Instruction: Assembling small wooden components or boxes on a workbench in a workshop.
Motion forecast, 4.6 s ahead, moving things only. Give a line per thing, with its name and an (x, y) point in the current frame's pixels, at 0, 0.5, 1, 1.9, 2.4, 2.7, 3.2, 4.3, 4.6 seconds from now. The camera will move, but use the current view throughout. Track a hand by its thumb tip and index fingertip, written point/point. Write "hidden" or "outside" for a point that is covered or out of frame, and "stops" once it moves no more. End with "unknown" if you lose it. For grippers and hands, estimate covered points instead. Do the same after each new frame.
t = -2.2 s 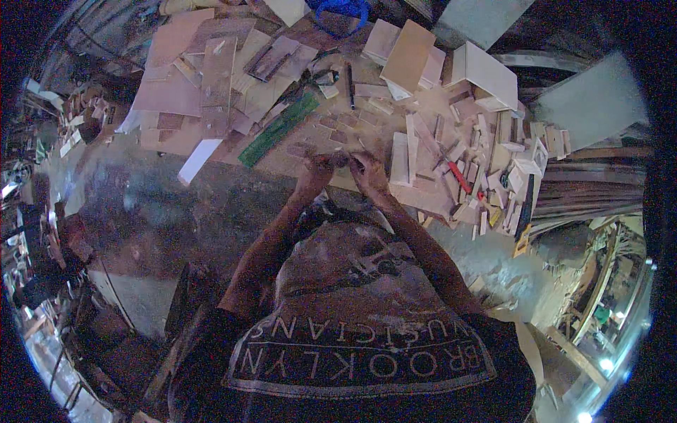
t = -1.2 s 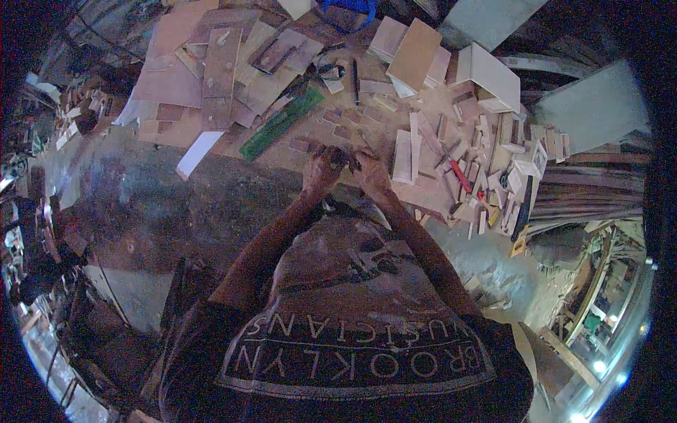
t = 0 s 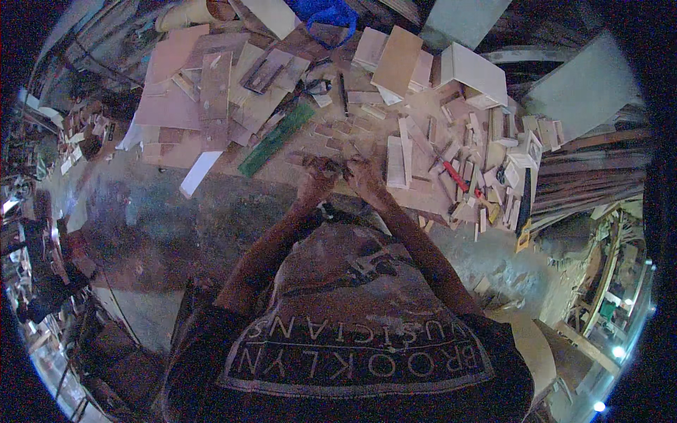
left hand: (337, 173)/(333, 164) (333, 160)/(330, 152) (335, 160)/(331, 161) (327, 169)/(324, 162) (326, 168)/(324, 158) (328, 167)/(326, 167) (333, 162)/(330, 165) stops
right hand: (348, 165)/(343, 161) (337, 164)/(337, 157) (343, 175)/(345, 157) (342, 170)/(347, 156) (344, 167)/(345, 158) (347, 170)/(351, 155) (336, 197)/(338, 189) (350, 177)/(352, 162) (347, 164)/(345, 151)

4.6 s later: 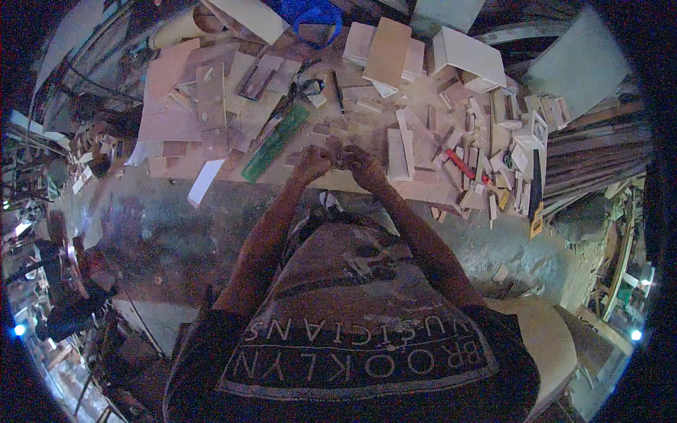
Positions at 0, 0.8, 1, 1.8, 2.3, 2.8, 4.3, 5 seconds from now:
small wooden block assembly: (338, 162) (333, 161) (325, 161) (334, 164) stops
left hand: (332, 160)/(329, 164) (330, 158)/(328, 155) (326, 162)/(322, 154) (313, 210)/(309, 210) (275, 232)/(269, 223) (294, 147)/(296, 145) (310, 167)/(309, 153) (302, 175)/(294, 155)
right hand: (346, 161)/(343, 147) (337, 161)/(336, 150) (339, 159)/(340, 146) (405, 223)/(408, 220) (413, 251)/(417, 243) (399, 277)/(407, 271) (379, 258)/(379, 257) (413, 219)/(436, 199)

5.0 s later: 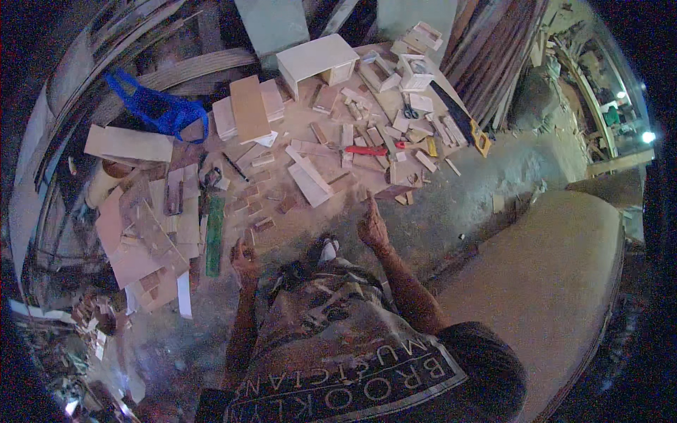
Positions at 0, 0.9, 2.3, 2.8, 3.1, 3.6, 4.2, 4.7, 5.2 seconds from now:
small brown wooden block: (286, 204) (286, 204) (294, 209) (330, 232) (331, 232) (312, 231) (307, 240) (304, 241) (282, 234)
small flat wooden strip: (249, 239) (247, 241) (235, 233) hidden hidden hidden hidden hidden hidden
small rectangular wood piece: (254, 207) (254, 207) (254, 207) (252, 209) (246, 222) (255, 224) (249, 228) stops
left hand: (255, 247)/(239, 235) (258, 247)/(245, 228) (247, 238)/(243, 226) (256, 219)/(262, 207) (252, 228)/(254, 217) (259, 231)/(255, 219) stops
right hand: (365, 224)/(372, 195) (384, 260)/(384, 246) (308, 215)/(301, 205) (334, 236)/(334, 226) (334, 237)/(334, 228) (319, 235)/(315, 226) (315, 240)/(310, 235) (312, 241)/(310, 237) (297, 238)/(294, 226)

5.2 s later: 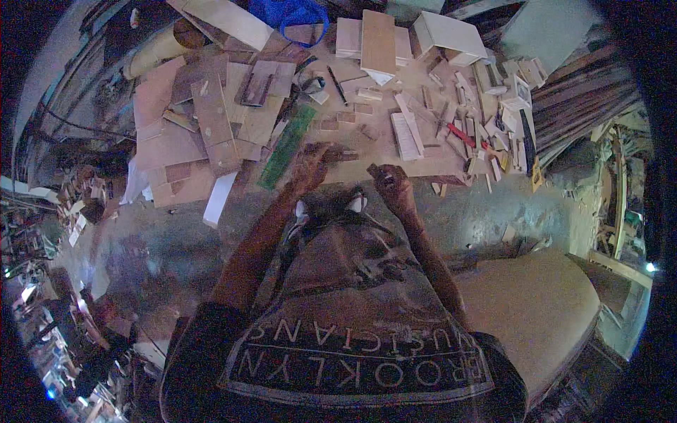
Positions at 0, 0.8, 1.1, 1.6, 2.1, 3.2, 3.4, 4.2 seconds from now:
small brown wooden block: (374, 171) (367, 168) (352, 157) (357, 156) (355, 159) (414, 181) (418, 196) (402, 220)
small rectangular wood piece: (331, 154) (321, 155) (335, 164) (341, 162) (337, 159) (403, 192) (408, 206) (396, 226)
left hand: (325, 162)/(331, 143) (315, 162)/(312, 151) (330, 166)/(335, 162) (342, 165)/(347, 160) (342, 168)/(343, 161) (409, 194)/(405, 187) (417, 209)/(416, 199) (399, 232)/(400, 221)
right hand: (375, 181)/(379, 169) (364, 171)/(365, 164) (363, 165)/(360, 150) (358, 163)/(357, 148) (355, 161)/(351, 146) (426, 182)/(417, 174) (431, 197)/(426, 186) (411, 227)/(409, 215)

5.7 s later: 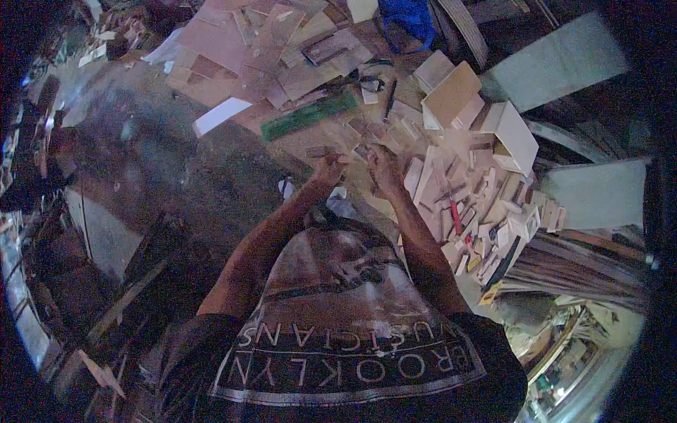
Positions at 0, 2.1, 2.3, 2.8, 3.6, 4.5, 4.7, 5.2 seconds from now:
small brown wooden block: (371, 154) (359, 156) (361, 157) (359, 164) (351, 155) stops
left hand: (337, 161)/(343, 158) (343, 164)/(347, 144) (334, 159)/(338, 147) (333, 150)/(341, 130) (333, 154)/(345, 140) (337, 161)/(351, 143) (335, 160)/(349, 145) (329, 157)/(346, 139)
right hand: (369, 156)/(369, 149) (356, 163)/(362, 144) (360, 158)/(370, 140) (360, 168)/(368, 148) (351, 169)/(357, 151) (355, 169)/(356, 152) (375, 174)/(380, 162) (376, 187)/(385, 170)

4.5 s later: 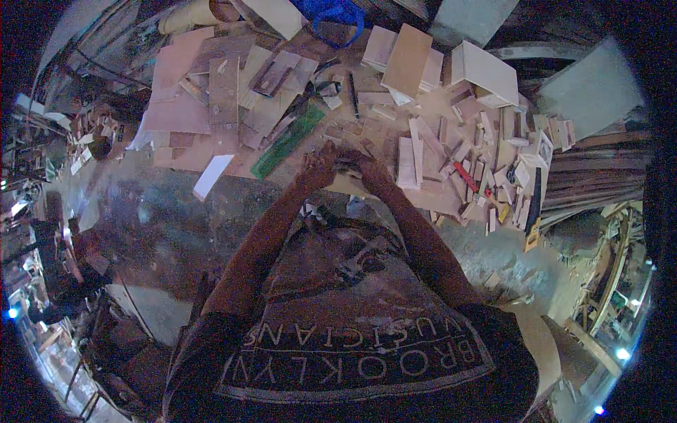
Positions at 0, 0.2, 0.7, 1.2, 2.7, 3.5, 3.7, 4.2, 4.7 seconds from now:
small brown wooden block: (347, 163) (347, 162) (345, 160) (344, 159) hidden (346, 203) (353, 194) (382, 205) (405, 221)
small rectangular wood piece: hidden hidden hidden hidden (312, 160) (328, 198) (339, 194) (373, 202) (394, 216)
left hand: (336, 170)/(341, 149) (333, 171)/(340, 152) (326, 170)/(334, 148) (336, 168)/(343, 144) (319, 164)/(317, 141) (323, 197)/(327, 185) (329, 198)/(337, 180) (374, 213)/(376, 194) (395, 224)/(396, 206)
right hand: (353, 172)/(347, 156) (373, 169)/(374, 156) (379, 180)/(381, 161) (345, 171)/(349, 143) (374, 172)/(379, 151) (355, 202)/(355, 188) (355, 196)/(359, 183) (387, 207)/(392, 194) (407, 230)/(416, 207)

